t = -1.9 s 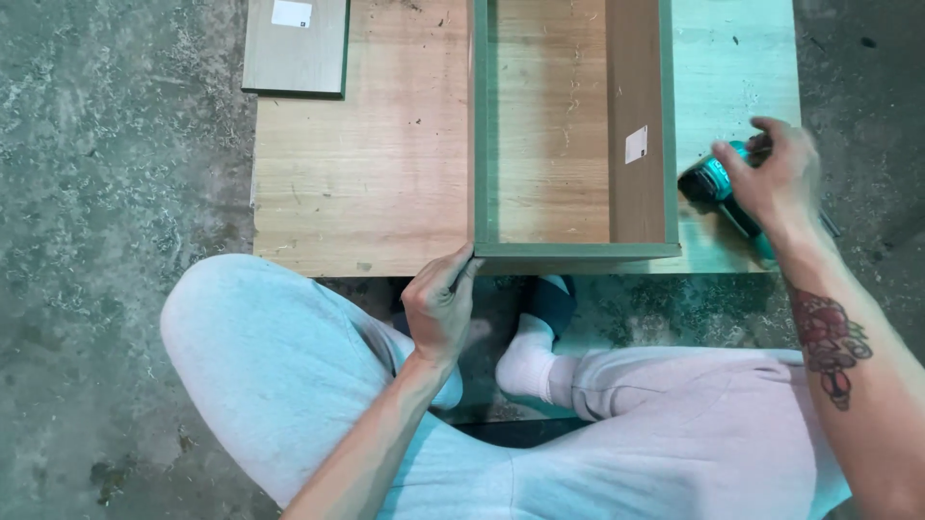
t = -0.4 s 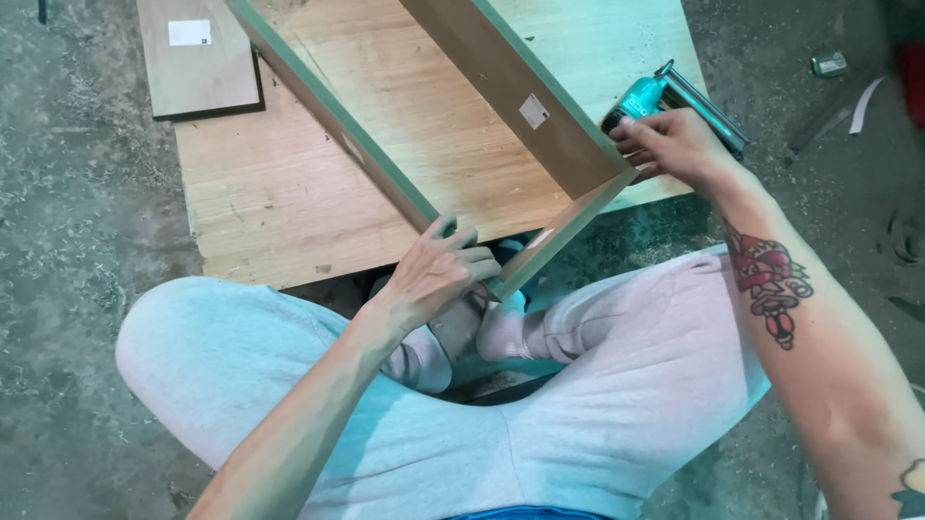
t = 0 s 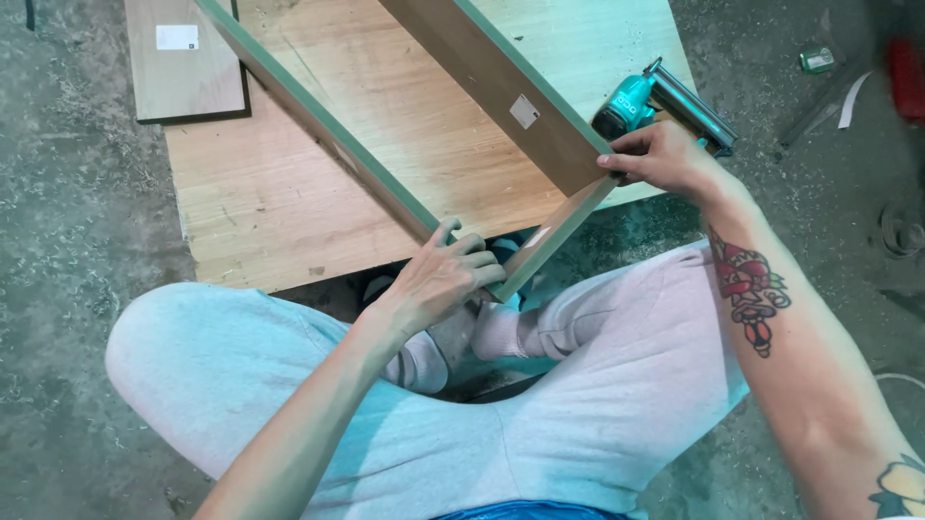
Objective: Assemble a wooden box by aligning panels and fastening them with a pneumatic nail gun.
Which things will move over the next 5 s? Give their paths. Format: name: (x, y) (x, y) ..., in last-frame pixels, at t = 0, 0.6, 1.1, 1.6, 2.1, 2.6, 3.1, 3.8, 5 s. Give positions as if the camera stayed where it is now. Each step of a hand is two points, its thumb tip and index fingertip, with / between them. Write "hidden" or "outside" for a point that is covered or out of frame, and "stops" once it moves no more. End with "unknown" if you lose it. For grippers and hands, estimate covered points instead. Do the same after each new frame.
three-sided wooden box frame: (431, 130) (434, 130) (441, 128) (457, 148) (430, 143) (407, 103) (427, 120) (457, 107) (410, 71)
left hand: (493, 294)/(487, 280) (479, 277)/(486, 262) (463, 264)/(480, 244) (471, 223)/(466, 226) (486, 238)/(484, 231) (507, 160)/(503, 148) (262, 57)/(253, 46) (338, 183)/(313, 177) (350, 151)/(329, 133)
right hand: (609, 164)/(607, 153) (594, 148)/(601, 146) (609, 160)/(613, 150) (630, 164)/(628, 149) (625, 122)/(607, 103) outside (583, 139)/(610, 140) outside (490, 94)/(496, 72)

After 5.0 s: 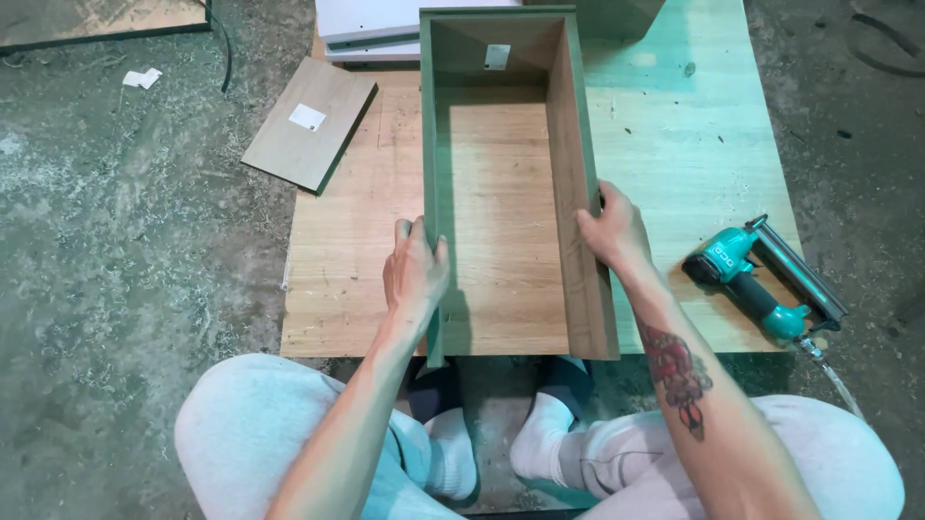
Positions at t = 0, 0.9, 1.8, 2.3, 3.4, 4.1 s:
three-sided wooden box frame: (509, 181) (503, 172) (514, 209) stops
small wooden end panel with white label: (309, 123) (309, 123) (312, 107) (282, 112) (691, 278) (709, 238)
left hand: (441, 244)/(426, 224) (442, 253)/(414, 226) (269, 139)/(270, 146) (176, 155)/(161, 138) (589, 451)/(583, 411) (525, 404)/(512, 381)
right hand: (581, 212)/(590, 191) (580, 286)/(605, 258) (694, 305)/(692, 300) (630, 277)/(638, 247) (744, 300)/(738, 287) (724, 249)/(743, 247)

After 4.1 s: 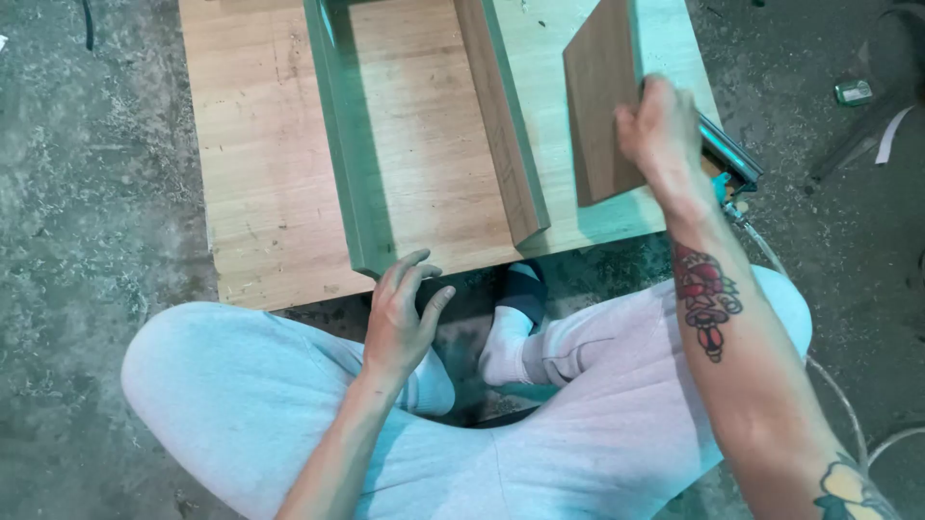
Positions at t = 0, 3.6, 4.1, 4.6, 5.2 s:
small wooden end panel with white label: (604, 101) hidden (426, 184) (427, 261) (412, 249)
right hand: (622, 112)/(640, 108) outside unknown

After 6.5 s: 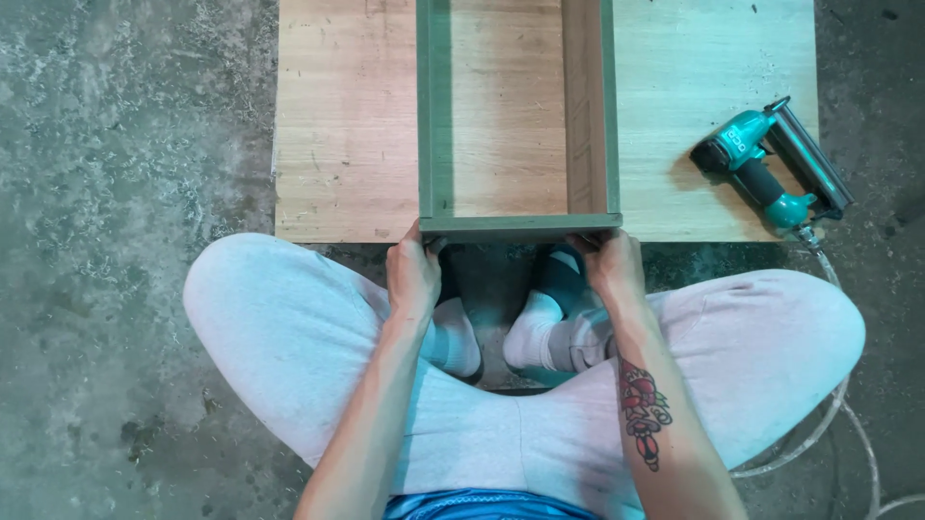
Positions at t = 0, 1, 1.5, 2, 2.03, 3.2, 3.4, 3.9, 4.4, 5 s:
three-sided wooden box frame: (517, 104) (517, 104) (517, 104) (517, 104) (517, 104) (526, 72) (533, 77) (526, 86) (537, 84) (548, 82)
small wooden end panel with white label: (520, 228) (516, 230) (521, 228) (518, 231) (520, 228) (518, 214) (525, 217) (522, 212) (534, 202) (537, 200)
left hand: (429, 253)/(433, 223) (423, 266)/(428, 239) (422, 260)/(428, 239) (436, 255)/(430, 215) (439, 256)/(418, 210) (635, 210)/(643, 197) (636, 209)/(640, 201) (629, 203)/(632, 201) (623, 198)/(627, 202) (621, 199)/(627, 202)
right hand: (564, 233)/(579, 235) (558, 239)/(573, 236) (559, 240)/(577, 238) (563, 243)/(582, 244) (565, 245)/(583, 249) (584, 232)/(591, 220) (586, 232)/(592, 220) (583, 233)/(585, 218) (605, 225)/(612, 207) (615, 218)/(617, 207)

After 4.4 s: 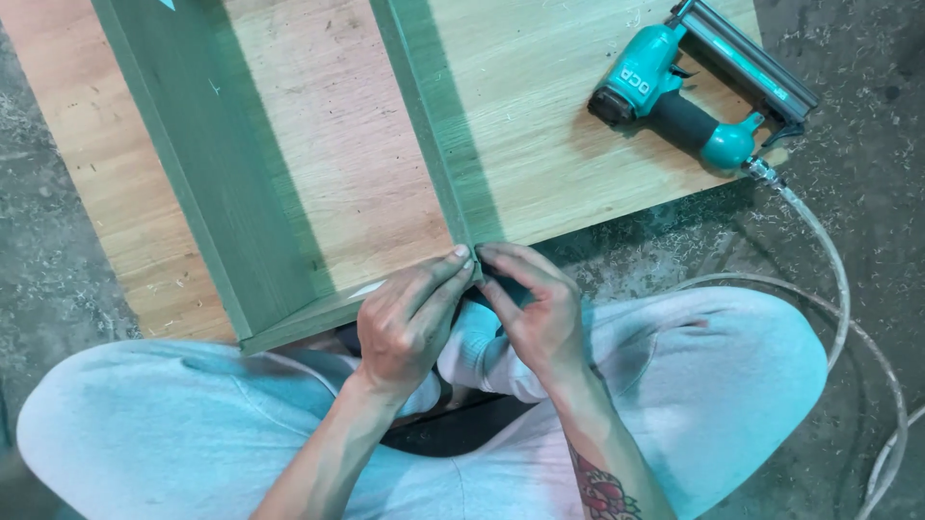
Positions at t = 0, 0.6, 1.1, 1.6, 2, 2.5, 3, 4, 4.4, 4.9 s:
three-sided wooden box frame: (289, 144) (287, 143) (268, 173) (239, 204) (201, 242) (163, 298) (134, 325) (139, 326) (136, 328) (183, 313)
left hand: (461, 273)/(472, 268) (458, 273)/(473, 267) (461, 273)/(474, 269) (462, 278)/(473, 261) (464, 285)/(463, 221) (457, 286)/(458, 230) stops
right hand: (473, 279)/(475, 253) (480, 271)/(476, 260) (478, 271)/(476, 263) (481, 275)/(478, 265) (478, 280)/(477, 270) (475, 284)/(488, 284) (497, 266)/(498, 264) (465, 296)/(462, 277) (472, 288)/(459, 278) (493, 269)/(488, 253)

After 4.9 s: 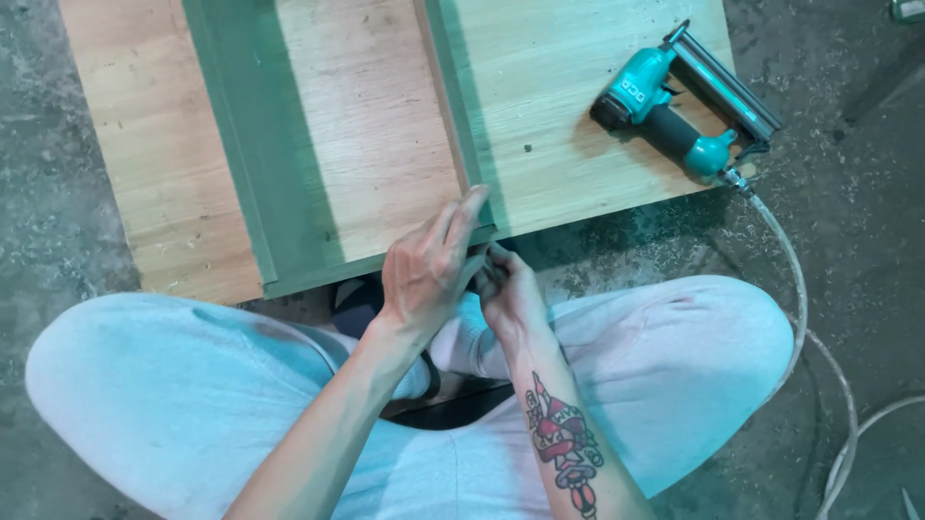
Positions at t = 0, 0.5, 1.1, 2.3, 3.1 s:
three-sided wooden box frame: (341, 130) (348, 100) (368, 101) (334, 36) (328, 104)
small wooden end panel with white label: (373, 266) (373, 265) (386, 258) (385, 260) (400, 253)
left hand: (475, 247)/(488, 188) (486, 242)/(493, 202) (492, 214)/(492, 221) (483, 233)/(482, 224) (473, 229)/(482, 233)

